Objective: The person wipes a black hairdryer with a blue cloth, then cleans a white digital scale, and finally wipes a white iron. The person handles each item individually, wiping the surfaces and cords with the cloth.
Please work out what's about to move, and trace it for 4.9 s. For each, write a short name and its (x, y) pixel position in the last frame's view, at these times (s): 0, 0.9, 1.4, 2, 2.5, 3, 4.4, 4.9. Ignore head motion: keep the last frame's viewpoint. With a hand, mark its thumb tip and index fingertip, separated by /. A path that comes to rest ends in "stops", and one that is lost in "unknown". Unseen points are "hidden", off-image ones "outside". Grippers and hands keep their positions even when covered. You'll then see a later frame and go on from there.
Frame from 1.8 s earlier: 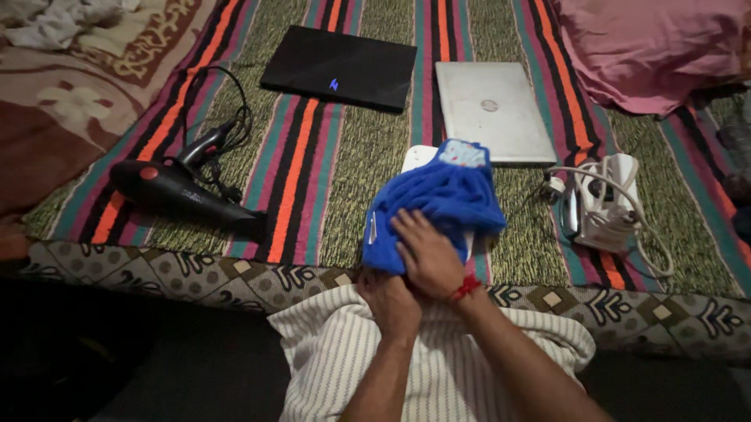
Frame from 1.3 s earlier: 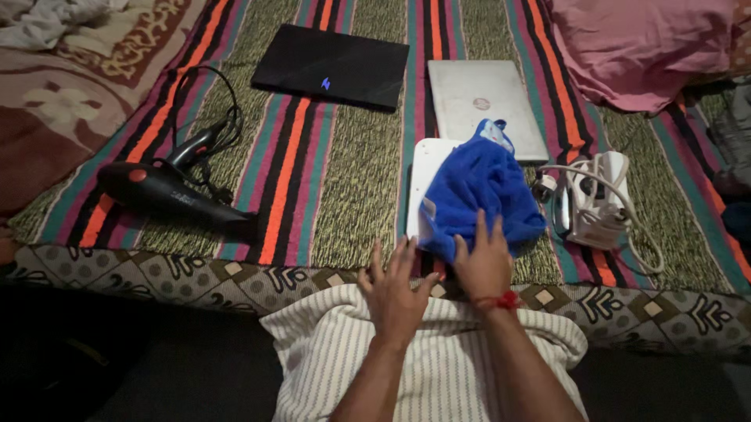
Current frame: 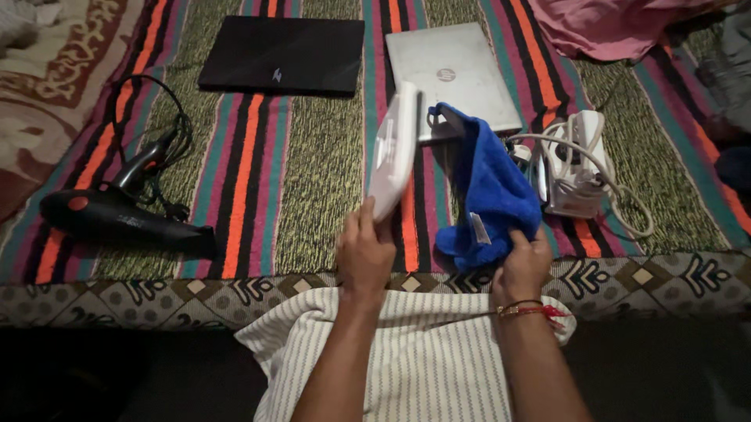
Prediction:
white digital kitchen scale: (393, 155) (377, 217) (364, 206) (397, 208) (363, 227) (383, 221) (374, 204) (377, 182)
blue cloth: (489, 193) (471, 201) (411, 204) (341, 216) (393, 190) (398, 165) (446, 223) (404, 214)
left hand: (382, 220)/(370, 202) (342, 268)/(320, 259) (340, 270)/(339, 251) (345, 279)/(342, 258) (348, 274)/(337, 246) (353, 268)/(343, 241) (372, 264)/(345, 236) (392, 269)/(371, 239)
right hand: (509, 226)/(518, 209) (505, 223)/(508, 203) (383, 269)/(378, 240) (348, 277)/(334, 247) (435, 220)/(432, 196) (441, 151)/(435, 153) (465, 224)/(460, 205) (396, 194)/(412, 171)

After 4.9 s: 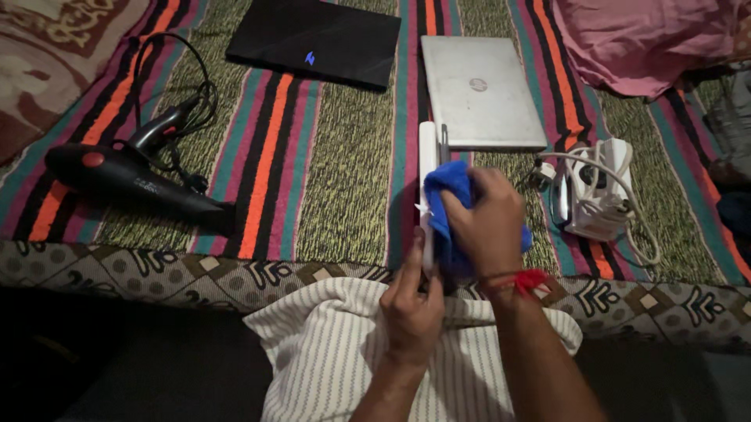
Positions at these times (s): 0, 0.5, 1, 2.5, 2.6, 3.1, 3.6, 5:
white digital kitchen scale: (431, 176) (431, 197) (424, 187) (392, 202) (393, 203) (401, 211) (401, 192) (408, 215)
blue cloth: (452, 211) (454, 152) (472, 181) (429, 230) (437, 234) (477, 230) (429, 221) (477, 180)
left hand: (433, 265)/(418, 232) (444, 261)/(425, 230) (434, 253)/(414, 224) (344, 259)/(344, 241) (346, 258)/(344, 241) (360, 252)/(355, 235) (364, 251)/(364, 234) (373, 253)/(368, 234)
right hand: (447, 190)/(466, 169) (443, 112)/(462, 101) (470, 149)/(463, 158) (399, 289)/(378, 255) (405, 288)/(388, 255) (469, 258)/(469, 226) (401, 280)/(386, 239) (449, 202)/(453, 170)

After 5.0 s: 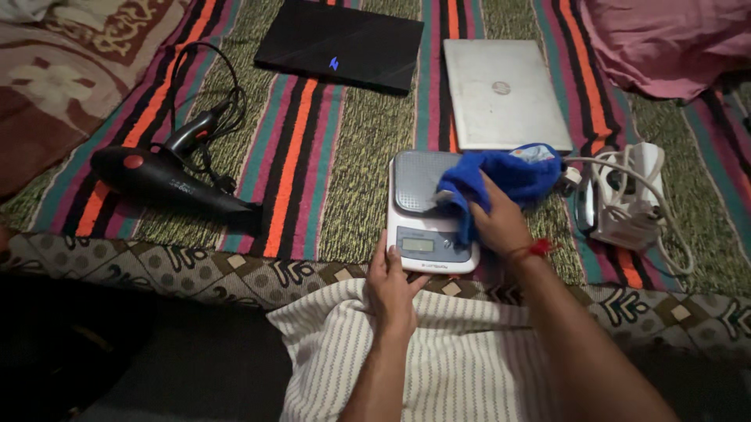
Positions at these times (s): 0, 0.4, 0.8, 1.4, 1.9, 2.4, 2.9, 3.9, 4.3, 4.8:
white digital kitchen scale: (428, 213) (429, 210) (428, 212) (424, 210) (387, 186) (247, 140) (156, 135) stops
blue cloth: (499, 179) (509, 201) (513, 214) (512, 234) (509, 232) (511, 230) (510, 229) (510, 230) (512, 226) (545, 212)
left hand: (393, 249)/(388, 231) (394, 250)/(388, 232) (401, 252)/(389, 233) (398, 254)/(386, 233) (362, 238)/(347, 219) (234, 191)/(212, 177) (149, 162)/(130, 155) (184, 171)/(174, 186) (386, 207)/(379, 198) (593, 172)/(566, 156)
right hand: (470, 201)/(474, 169) (495, 246)/(494, 217) (494, 256)/(494, 245) (495, 256)/(493, 252) (487, 255)/(493, 255) (485, 257)/(491, 257) (484, 257)/(490, 258) (482, 257)/(490, 259) (487, 252)/(491, 253) (494, 248)/(499, 249)

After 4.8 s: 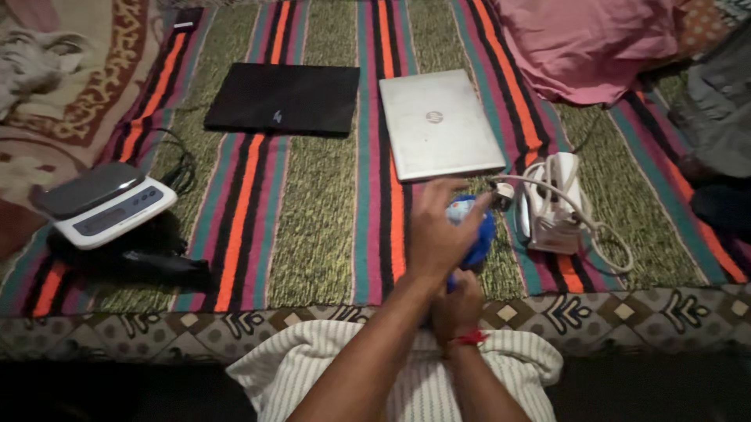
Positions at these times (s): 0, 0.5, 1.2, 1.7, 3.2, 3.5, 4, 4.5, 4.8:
blue cloth: (475, 234) (450, 252) (475, 236) (491, 272) (479, 244) (481, 258) (473, 254) (435, 266) (414, 259)
white clothes iron with cord: (552, 204) (552, 204) (551, 201) (453, 183) (384, 262) (384, 272) (379, 267) stops
left hand: (486, 198)/(465, 185) (604, 211)/(547, 174) (544, 200)/(525, 192) (435, 211)/(427, 191) (359, 276)/(367, 266) (364, 280)/(363, 265) (361, 278)/(343, 277) (359, 277)/(344, 256) (364, 277)/(353, 248)
right hand: (432, 276)/(440, 276) (424, 284)/(434, 286) (485, 238)/(477, 242) (501, 243)/(487, 240) (499, 239)/(477, 225) (507, 254)/(484, 233) (494, 263)/(482, 240) (446, 283)/(433, 262) (391, 304)/(390, 269)

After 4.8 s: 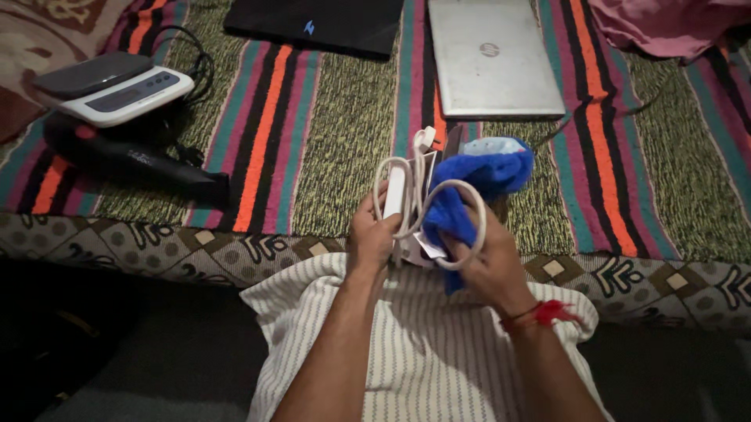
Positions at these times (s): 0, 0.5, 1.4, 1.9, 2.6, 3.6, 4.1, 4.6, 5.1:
blue cloth: (475, 193) (469, 154) (471, 182) (472, 218) (471, 265) (425, 172) (463, 189) (497, 123) (480, 114)
white clothes iron with cord: (420, 199) (417, 208) (421, 193) (409, 179) (384, 170) (396, 152) (415, 175) (443, 193) (439, 189)
left hand: (402, 213)/(391, 182) (402, 219)/(391, 182) (395, 206)/(383, 179) (379, 199)/(375, 178) (361, 197)/(381, 193) (374, 192)/(386, 179) (395, 195)/(391, 180) (421, 219)/(418, 178) (416, 217)/(407, 164)
right hand: (443, 239)/(445, 203) (449, 177)/(457, 146) (464, 188)/(455, 185) (454, 217)/(450, 213) (446, 259)/(441, 249) (405, 237)/(403, 180) (440, 183)/(475, 167) (487, 114)/(519, 96) (475, 108)/(491, 90)

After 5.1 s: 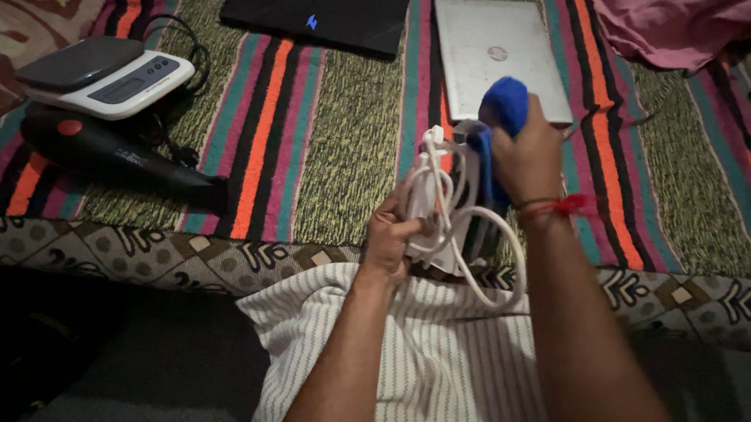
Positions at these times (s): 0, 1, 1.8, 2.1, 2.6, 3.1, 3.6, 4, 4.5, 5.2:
blue cloth: (499, 123) (490, 224) (493, 234) (496, 231) (494, 230) (534, 208) (534, 122) (497, 136) (487, 151) (503, 152)
white clothes iron with cord: (452, 199) (424, 192) (429, 189) (430, 187) (424, 173) (455, 204) (459, 220) (448, 222) (445, 224) (453, 222)
left hand: (426, 228)/(419, 172) (399, 205)/(390, 177) (391, 203)/(406, 200) (384, 206)/(401, 199) (388, 201)/(415, 194) (430, 210)/(438, 185) (420, 220)/(424, 204) (405, 222)/(415, 183) (423, 216)/(423, 184) (429, 220)/(431, 182)
right hand: (495, 117)/(512, 98) (471, 244)/(476, 215) (472, 255)/(480, 219) (476, 242)/(484, 220) (516, 220)/(489, 213) (533, 217)/(527, 194) (582, 114)/(558, 105) (524, 144)/(513, 133) (500, 215)/(474, 183) (499, 211)/(484, 175)

